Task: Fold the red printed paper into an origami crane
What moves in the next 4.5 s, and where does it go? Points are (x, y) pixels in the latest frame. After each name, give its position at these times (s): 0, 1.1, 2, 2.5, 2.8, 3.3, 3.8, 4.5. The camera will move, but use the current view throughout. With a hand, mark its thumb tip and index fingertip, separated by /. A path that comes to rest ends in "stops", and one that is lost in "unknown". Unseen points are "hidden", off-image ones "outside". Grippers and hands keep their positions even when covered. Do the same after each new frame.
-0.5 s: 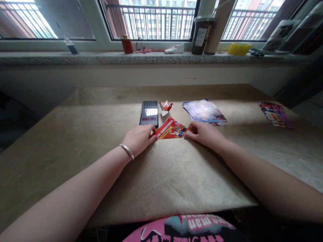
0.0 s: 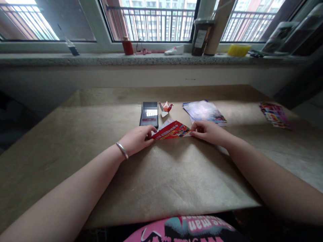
red printed paper sheet: (171, 130) (175, 138) (171, 134) (170, 132) (170, 131) (168, 128) stops
left hand: (155, 139)/(156, 135) (155, 135)/(161, 137) (161, 145)/(164, 145) (160, 146)/(162, 144) (160, 147)/(160, 144) (167, 149)/(162, 147) (163, 138)/(162, 142) (161, 136)/(159, 138)
right hand: (191, 134)/(194, 135) (194, 142)/(191, 144) (187, 144)/(182, 145) (182, 149)/(178, 148) (180, 146)/(179, 147) (178, 143)/(178, 145) (179, 143)/(179, 144) (180, 141)/(173, 141)

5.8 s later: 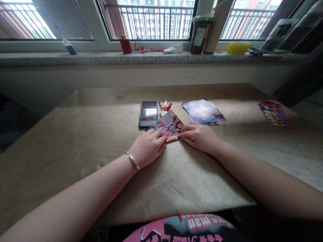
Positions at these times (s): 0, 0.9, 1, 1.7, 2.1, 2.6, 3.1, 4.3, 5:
left hand: (166, 144)/(166, 141) (166, 142)/(165, 140) (166, 142)/(166, 140) (167, 143)/(168, 138) (167, 144)/(171, 136) (168, 145)/(172, 135) (173, 153)/(172, 136) (173, 156)/(176, 138) (170, 154)/(176, 140)

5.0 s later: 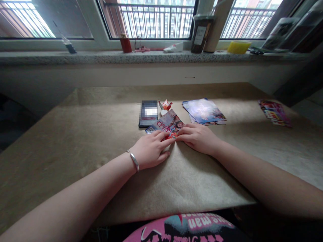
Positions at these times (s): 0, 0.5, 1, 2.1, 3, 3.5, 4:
right hand: (181, 140)/(175, 140) (181, 139)/(176, 140) (184, 138)/(183, 139) (192, 135)/(191, 139) (200, 133)/(198, 137) (196, 133)/(192, 135) (182, 139)/(179, 142)

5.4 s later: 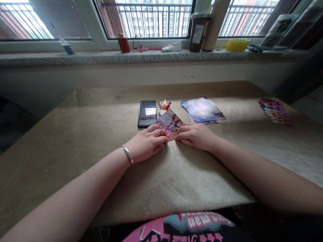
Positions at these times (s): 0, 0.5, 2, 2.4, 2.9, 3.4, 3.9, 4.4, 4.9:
red printed paper sheet: (169, 125) (168, 126) (170, 128) (170, 128) (172, 126) (176, 126) (182, 133) (184, 137) (180, 138)
left hand: (162, 145)/(167, 143) (161, 146)/(163, 146) (159, 146)/(159, 148) (160, 148)/(157, 149) (166, 150)/(168, 141) (167, 148)/(174, 141) (170, 158)/(176, 148) (168, 150)/(174, 143) (165, 142)/(167, 132)
right hand: (179, 139)/(175, 141) (180, 139)/(176, 141) (191, 136)/(184, 141) (198, 133)/(192, 138) (202, 129)/(199, 135) (194, 127)/(185, 125) (191, 126)/(183, 120) (191, 126)/(187, 126) (190, 129)/(186, 131)

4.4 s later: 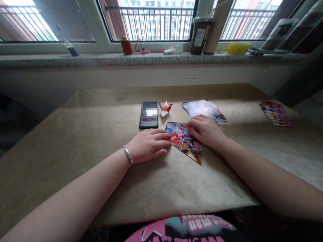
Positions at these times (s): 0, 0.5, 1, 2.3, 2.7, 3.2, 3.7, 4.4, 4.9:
red printed paper sheet: (184, 139) (179, 140) (179, 133) (177, 131) (179, 130) (183, 130) stops
left hand: (167, 151)/(173, 145) (165, 144)/(167, 133) (168, 151)/(170, 138) (164, 142)/(166, 139) (165, 144)/(170, 141) (165, 149)/(172, 141) (165, 151)/(176, 140) stops
right hand: (190, 128)/(186, 128) (190, 131)/(185, 133) (191, 127)/(187, 126) (186, 143)/(177, 139) (186, 141)/(181, 142) (191, 137)/(194, 140) (190, 130)/(193, 134) (188, 131)/(196, 133) (190, 129)/(191, 125)

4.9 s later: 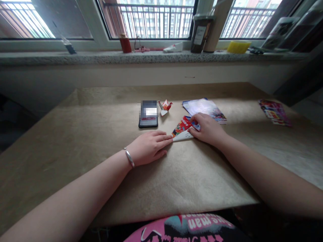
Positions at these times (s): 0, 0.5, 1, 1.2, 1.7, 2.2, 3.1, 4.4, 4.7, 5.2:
left hand: (166, 151)/(175, 141) (168, 150)/(176, 142) (167, 147)/(172, 145) (168, 147)/(171, 145) stops
right hand: (190, 128)/(191, 124) (175, 137)/(176, 137) (175, 136)/(179, 136) (175, 136)/(179, 136) (174, 137)/(178, 135) (175, 141)/(172, 142) (175, 141)/(172, 143) (175, 141)/(171, 143) (176, 141)/(172, 143) (182, 141)/(180, 144)

